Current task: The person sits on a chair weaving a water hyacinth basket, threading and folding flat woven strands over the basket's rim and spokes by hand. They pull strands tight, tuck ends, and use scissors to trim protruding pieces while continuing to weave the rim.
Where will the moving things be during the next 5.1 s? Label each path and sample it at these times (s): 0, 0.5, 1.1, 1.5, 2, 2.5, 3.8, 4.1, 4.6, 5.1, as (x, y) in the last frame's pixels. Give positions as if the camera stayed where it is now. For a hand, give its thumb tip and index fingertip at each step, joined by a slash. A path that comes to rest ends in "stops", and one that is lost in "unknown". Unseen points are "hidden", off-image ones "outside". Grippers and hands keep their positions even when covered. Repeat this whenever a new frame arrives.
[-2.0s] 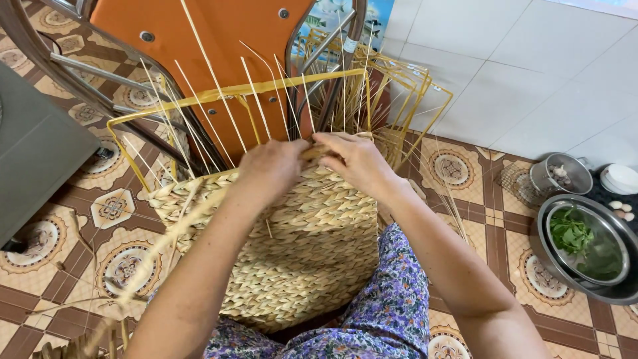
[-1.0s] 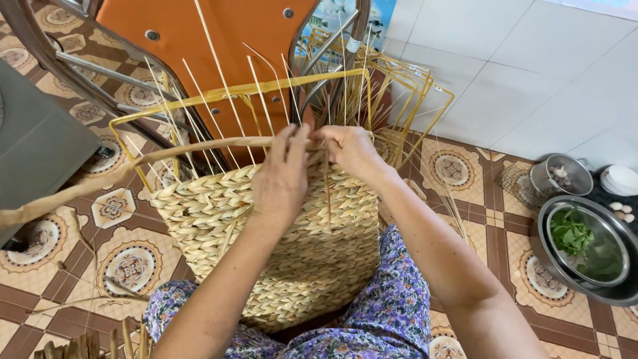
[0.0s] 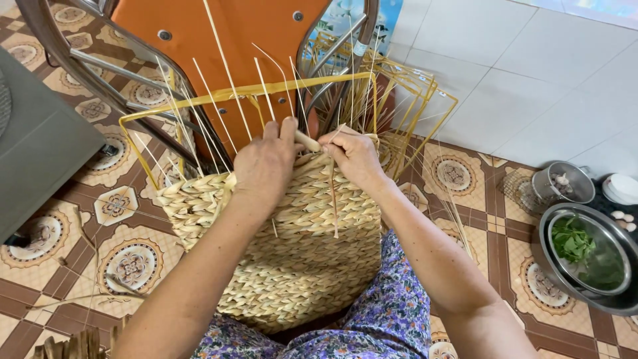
long dried water hyacinth strand: (307, 142) (211, 224) (149, 235) (197, 211) (136, 232) (192, 260) (281, 241) (231, 214) (134, 162) (199, 159)
shorter dried water hyacinth strand: (226, 194) (246, 200) (266, 207) (256, 296) (234, 126) (311, 52) (219, 190) (207, 207) (206, 182) (198, 226)
left hand: (303, 145)/(282, 129) (314, 156)/(303, 162) (266, 159)/(241, 159) (307, 163)/(298, 154) (324, 156)/(314, 148) (301, 123)/(297, 126) (296, 164)/(285, 152) (287, 182)/(299, 151) (303, 152)/(292, 154) (311, 158)/(304, 158)
right hand: (325, 148)/(322, 143) (323, 143)/(318, 143) (322, 133)/(329, 131) (332, 125)/(332, 125) (308, 146)/(314, 141) (320, 140)/(319, 137) (317, 141)/(318, 138) (326, 140)/(326, 133) (308, 147)/(305, 144) (310, 141)/(302, 142)

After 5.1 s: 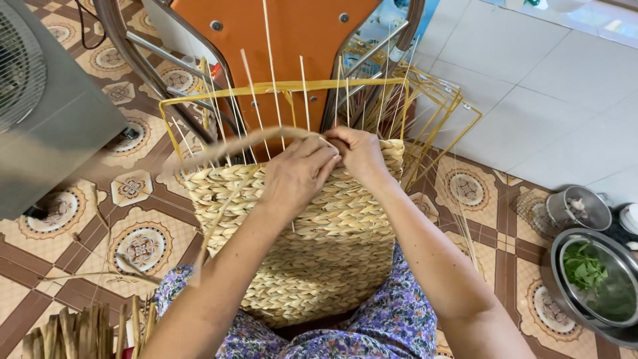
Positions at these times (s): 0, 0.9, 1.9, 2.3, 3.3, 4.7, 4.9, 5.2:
long dried water hyacinth strand: (224, 150) (195, 225) (323, 63) (297, 182) (131, 116) (338, 94) (332, 97) (297, 106)
shorter dried water hyacinth strand: (219, 214) (257, 206) (222, 188) (208, 181) (218, 190) (277, 228) (277, 224) (281, 231)
left hand: (335, 159)/(327, 158) (298, 179)/(298, 163) (321, 151)/(318, 156) (289, 164)/(283, 160) (293, 167)/(287, 154) (281, 163)/(269, 164) (275, 159)/(270, 159) (268, 182)/(273, 181)
right hand: (332, 143)/(324, 143) (333, 142)/(331, 134) (324, 146)/(321, 146) (309, 158)/(305, 155) (303, 150)/(304, 145) (304, 157)/(300, 144) stops

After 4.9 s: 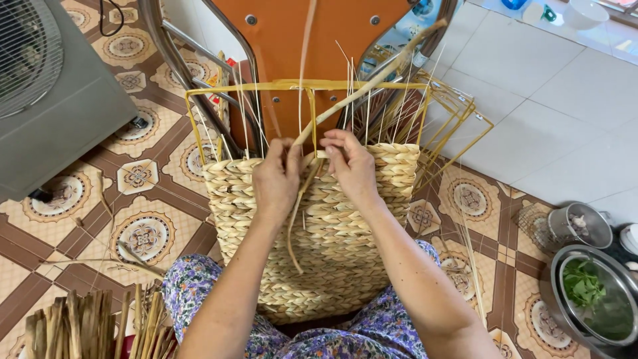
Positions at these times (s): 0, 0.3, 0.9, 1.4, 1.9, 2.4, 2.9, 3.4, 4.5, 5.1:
woven water hyacinth basket with yellow frame: (311, 212) (312, 210) (314, 207) (310, 206) (311, 204) (308, 207) (312, 205) (305, 198) (304, 199) (310, 200)
long dried water hyacinth strand: (359, 94) (324, 100) (236, 185) (212, 208) (157, 280) (355, 91) (283, 203) (272, 220) (262, 243) (274, 212)
shorter dried water hyacinth strand: (294, 214) (298, 222) (298, 202) (285, 248) (200, 199) (272, 152) (331, 114) (239, 165) (248, 180) (228, 184)
pale dried water hyacinth strand: hidden hidden hidden hidden hidden hidden hidden hidden (56, 187) (190, 229)
left hand: (299, 151)/(293, 150) (290, 172)/(295, 172) (202, 183)/(218, 187) (323, 170)/(309, 182) (300, 149)/(290, 139) (303, 141)/(299, 146) (291, 159)/(281, 161) (193, 201)/(180, 182) (52, 202)/(43, 191) (302, 150)/(304, 142)
right hand: (328, 150)/(325, 137) (329, 149)/(325, 136) (335, 149)/(330, 136) (331, 148)/(326, 134) (310, 154)/(306, 148) (317, 146)/(313, 145) (305, 158)/(301, 152) (315, 140)/(313, 135) (318, 138)/(318, 133) (323, 152)/(323, 150)

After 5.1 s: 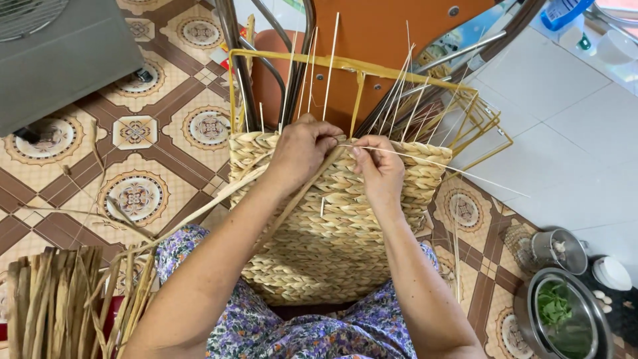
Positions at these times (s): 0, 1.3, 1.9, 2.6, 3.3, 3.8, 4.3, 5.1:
pale dried water hyacinth strand: (209, 205) (180, 154) (363, 58) (193, 153) (226, 163) (299, 244) (155, 108) (157, 105)
left hand: (335, 142)/(338, 134) (301, 149)/(297, 147) (334, 148)/(330, 151) (287, 158)/(290, 144) (302, 148)/(298, 143) (304, 125)/(315, 131) (280, 137)/(281, 130) (302, 133)/(286, 121)
right hand: (355, 148)/(355, 146) (330, 143)/(331, 131) (341, 132)/(339, 133) (334, 128)/(332, 123) (320, 135)/(321, 135) (316, 131)/(317, 129) (307, 143)/(308, 136) (302, 139)/(302, 134)

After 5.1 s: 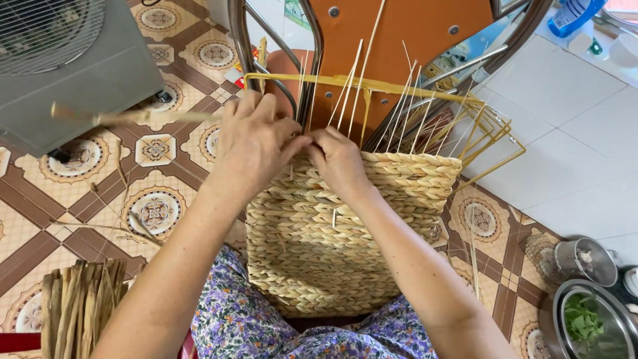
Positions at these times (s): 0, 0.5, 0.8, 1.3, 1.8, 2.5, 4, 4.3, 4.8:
pale dried water hyacinth strand: (169, 118) (301, 100) (267, 200) (194, 160) (248, 126) (246, 139) (271, 130) (260, 160) (243, 205)
left hand: (307, 141)/(291, 129) (310, 157)/(307, 151) (263, 145)/(253, 144) (274, 163)/(276, 150) (290, 149)/(276, 128) (291, 139)/(289, 137) (286, 162)/(280, 143) (287, 169)/(282, 155) (254, 161)/(240, 143)
right hand: (307, 146)/(307, 141) (316, 141)/(311, 139) (303, 150)/(303, 145) (321, 128)/(319, 133) (301, 142)/(306, 144) (314, 134)/(315, 126) (306, 148)/(293, 148) (304, 152)/(294, 144) (299, 145)/(295, 135)

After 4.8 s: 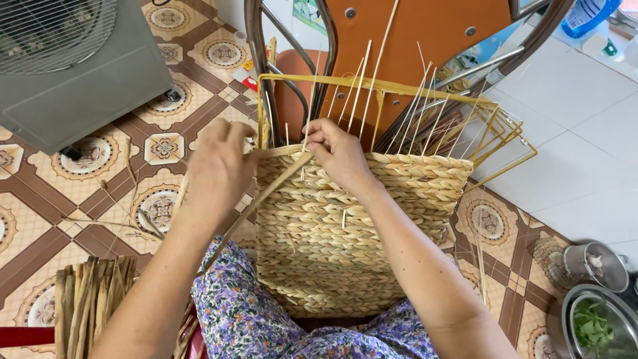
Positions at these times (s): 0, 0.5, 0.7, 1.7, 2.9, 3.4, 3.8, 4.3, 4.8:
pale dried water hyacinth strand: (254, 204) (273, 163) (250, 81) (208, 153) (182, 208) (191, 191) (168, 118) (273, 76) (279, 91)
left hand: (266, 161)/(253, 143) (274, 148)/(264, 136) (288, 144)/(282, 139) (282, 173)/(267, 156) (279, 146)/(274, 124) (267, 169)/(272, 138) (269, 140)/(255, 128) (262, 152)/(258, 150) (265, 119)/(278, 119)
right hand: (311, 145)/(307, 135) (290, 152)/(291, 147) (298, 139)/(299, 137) (310, 120)/(307, 120) (289, 144)/(279, 143) (283, 132)/(283, 125) (268, 146)/(265, 137) (281, 128)/(285, 117) (273, 137)/(272, 134)

